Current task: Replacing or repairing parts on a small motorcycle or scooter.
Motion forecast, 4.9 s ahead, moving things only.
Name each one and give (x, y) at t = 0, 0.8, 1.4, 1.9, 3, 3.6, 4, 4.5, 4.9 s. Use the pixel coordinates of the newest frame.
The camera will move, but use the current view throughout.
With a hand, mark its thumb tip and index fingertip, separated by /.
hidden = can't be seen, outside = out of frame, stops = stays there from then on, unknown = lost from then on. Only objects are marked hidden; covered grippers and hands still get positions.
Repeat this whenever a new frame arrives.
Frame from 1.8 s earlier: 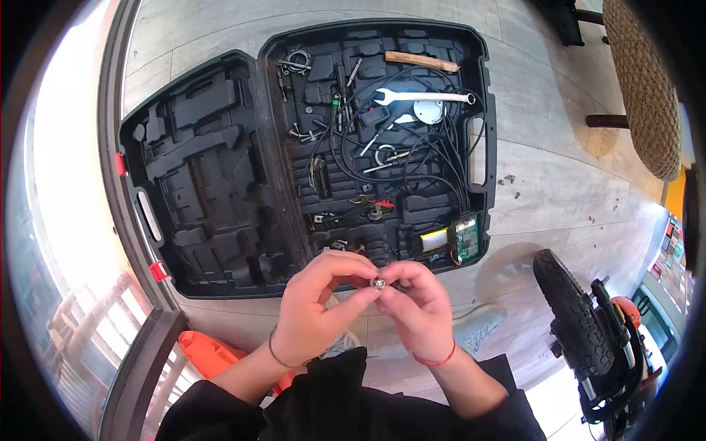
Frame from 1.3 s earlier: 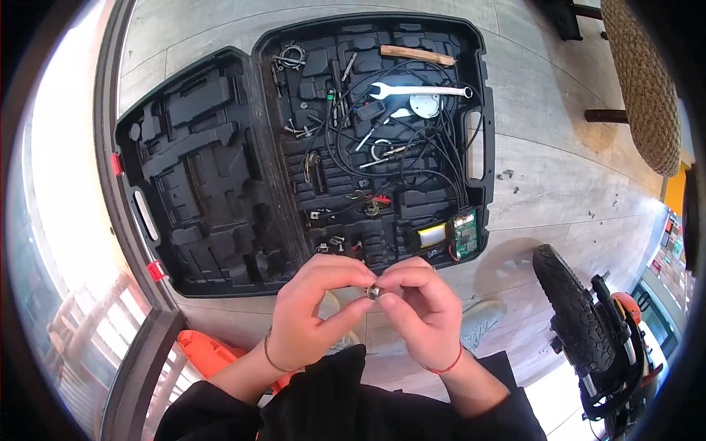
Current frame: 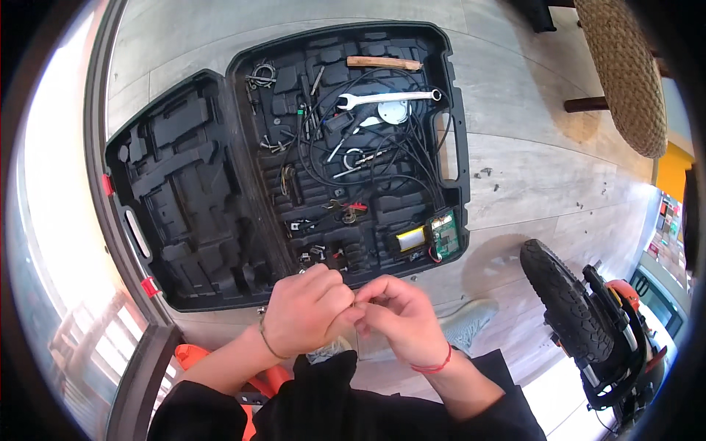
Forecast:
small silver flanged bushing: hidden hidden hidden hidden (360, 304) (351, 302) (347, 290) (354, 289) (360, 289)
left hand: (363, 319)/(340, 307) (374, 310)/(353, 310) (377, 323)/(356, 308) (385, 301)/(373, 298) (347, 293)/(349, 307) (341, 299)/(339, 308) (338, 283)/(333, 298) (336, 275)/(337, 289) (349, 279)/(351, 293)
right hand: (362, 309)/(357, 304) (368, 317)/(357, 317) (374, 309)/(368, 330) (388, 308)/(370, 318) (369, 292)/(362, 308) (357, 295)/(349, 307) (353, 282)/(346, 296) (351, 277)/(344, 293) (363, 278)/(352, 294)

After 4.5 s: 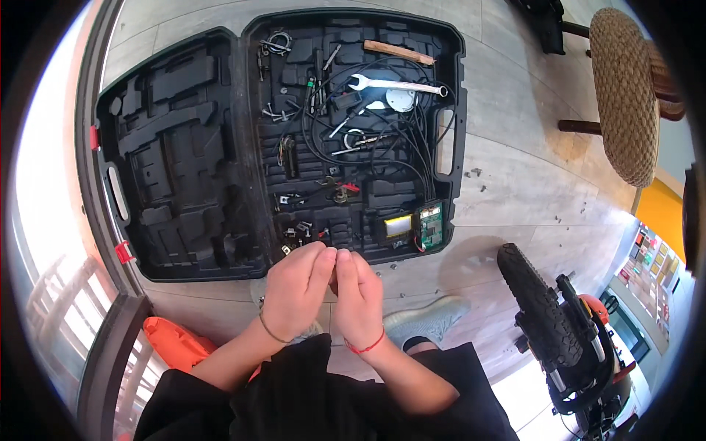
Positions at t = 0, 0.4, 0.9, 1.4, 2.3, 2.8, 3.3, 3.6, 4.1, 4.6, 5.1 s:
small silver flanged bushing: (343, 268) (348, 269) (318, 247) (299, 252) hidden hidden hidden hidden hidden hidden hidden
round silver disc: (400, 98) (400, 98) (400, 98) (400, 98) (400, 98) (400, 98) (392, 128) (396, 166) (402, 232) (398, 194) (398, 194)
black cable harness: (375, 141) (375, 141) (375, 141) (375, 141) (375, 137) (362, 171) (379, 176) (380, 179) (355, 167) (363, 161) (355, 166)
green circuit board: (430, 225) (430, 225) (430, 225) (430, 225) (424, 239) (420, 248) (411, 251) stops
left hand: (327, 252)/(325, 267) (340, 257)/(338, 273) (312, 236)/(311, 254) (293, 237)/(309, 255) (346, 141)/(347, 114) (335, 224)/(336, 216) (381, 149)/(392, 111) (371, 166)/(378, 143) (379, 232)/(392, 211) (321, 151)/(310, 114) (354, 206)/(348, 176)
right hand: (342, 255)/(331, 272) (352, 258)/(338, 274) (347, 237)/(346, 236) (327, 217)/(333, 199) (383, 168)/(396, 145) (358, 249)/(359, 228) (344, 265)/(340, 250) (346, 269)/(344, 251) (346, 272)/(351, 270) (354, 258)/(356, 242) (322, 138)/(332, 110)

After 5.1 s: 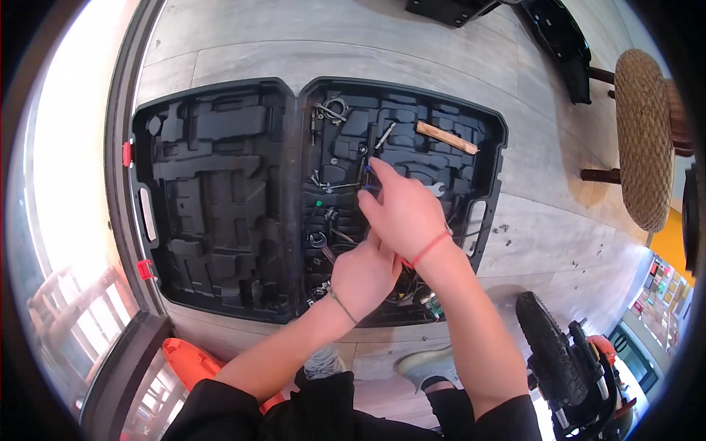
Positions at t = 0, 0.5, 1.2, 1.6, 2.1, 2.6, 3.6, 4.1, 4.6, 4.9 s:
small silver flanged bushing: hidden hidden hidden hidden hidden (368, 148) (368, 148) (368, 148) (389, 187) (405, 217)
black cable harness: (397, 226) (415, 239) (416, 242) (406, 247) (424, 240) (412, 233) (431, 241) stops
left hand: (392, 261)/(388, 232) (391, 289)/(389, 266) (346, 226)/(334, 198) (352, 249)/(345, 211) (350, 254)/(330, 209) (336, 255)/(335, 228) (344, 215)/(345, 178) (384, 217)/(386, 201) (368, 151)/(365, 141) (393, 212)/(393, 205)
right hand: (369, 198)/(378, 168) (367, 231)/(366, 215) (370, 235)/(362, 229) (379, 232)/(379, 203) (359, 187)/(382, 171) (352, 180)/(355, 188) (394, 228)/(391, 214) (404, 219)/(400, 207) (402, 236)/(399, 224) (418, 274)/(418, 259)

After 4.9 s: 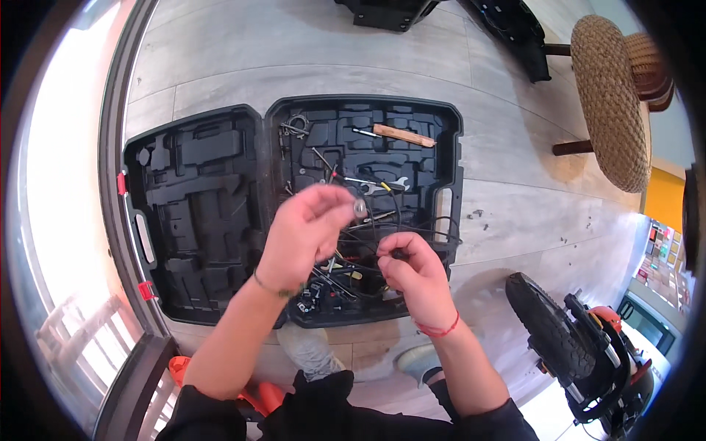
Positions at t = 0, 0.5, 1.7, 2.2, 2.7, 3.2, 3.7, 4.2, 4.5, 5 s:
small silver flanged bushing: hidden hidden (364, 358) (360, 367) (356, 377) (352, 388) (349, 388) (337, 395) (334, 397) hidden
small silver flanged bushing: (360, 208) (394, 310) (416, 341) (368, 349) (380, 369) (389, 391) (391, 394) (390, 398) (391, 396) (390, 379)
black bolt: hidden hidden hidden (447, 344) (430, 359) (422, 386) (417, 394) (415, 397) (417, 389) (423, 370)
left hand: (348, 206)/(349, 200) (380, 314)/(377, 298) (396, 355)/(409, 323) (352, 353)/(361, 329) (364, 376)/(366, 349) (376, 401)/(375, 379) (381, 403)/(385, 386) (381, 408)/(365, 371) (382, 407)/(367, 376) (373, 388)/(376, 374)
right hand: (382, 261)/(381, 247) (401, 316)/(411, 299) (409, 347)/(424, 336) (436, 365)/(439, 334) (430, 373)/(436, 347) (417, 402)/(419, 381) (415, 402)/(407, 384) (411, 411)/(405, 381) (414, 399)/(406, 377) (390, 389)/(390, 361)

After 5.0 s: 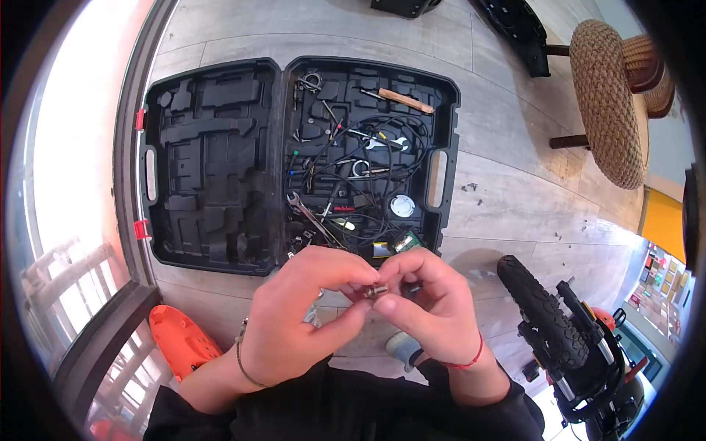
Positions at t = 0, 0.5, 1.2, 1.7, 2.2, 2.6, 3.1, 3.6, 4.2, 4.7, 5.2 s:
black bolt: (411, 288) (405, 286) (409, 286) (425, 296) (424, 296) (425, 298) (426, 301) (423, 304) hidden hidden hidden
left hand: (356, 308)/(361, 275) (353, 296)/(362, 274) (351, 295)/(361, 278) (358, 301)/(362, 283) (354, 300)/(359, 282) (349, 300)/(353, 288) (351, 298)/(352, 280) (352, 298)/(350, 280) (348, 297)/(345, 281) stops
right hand: (375, 307)/(377, 275) (374, 303)/(367, 266) (372, 304)/(368, 269) (376, 311)/(376, 277) (371, 312)/(375, 274) (365, 312)/(366, 275) (368, 304)/(375, 272) (369, 304)/(371, 275) (366, 307)/(372, 277) (362, 304)/(365, 276) (363, 303)/(371, 262)

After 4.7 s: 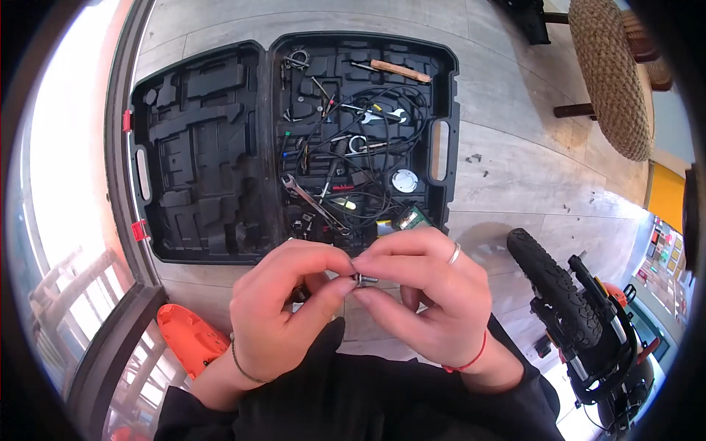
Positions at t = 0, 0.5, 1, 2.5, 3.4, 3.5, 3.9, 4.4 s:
small silver flanged bushing: hidden hidden (304, 294) (318, 282) (330, 281) (331, 280) (336, 280) hidden
small silver flanged bushing: (364, 280) (365, 277) (365, 276) (365, 279) (368, 272) (378, 274) (384, 275) (380, 284)
left hand: (347, 285)/(342, 264) (345, 283)/(342, 262) (345, 282)/(342, 262) (348, 279)/(355, 262) (353, 266)/(369, 256) (359, 271)/(375, 251) (370, 276)/(381, 261) (368, 280)/(386, 279)
right hand: (363, 293)/(363, 262) (363, 291)/(368, 246) (366, 293)/(368, 254) (368, 290)/(366, 263) (375, 284)/(368, 255) (385, 286)/(377, 255) (388, 284)/(378, 260) (383, 292)/(372, 269)

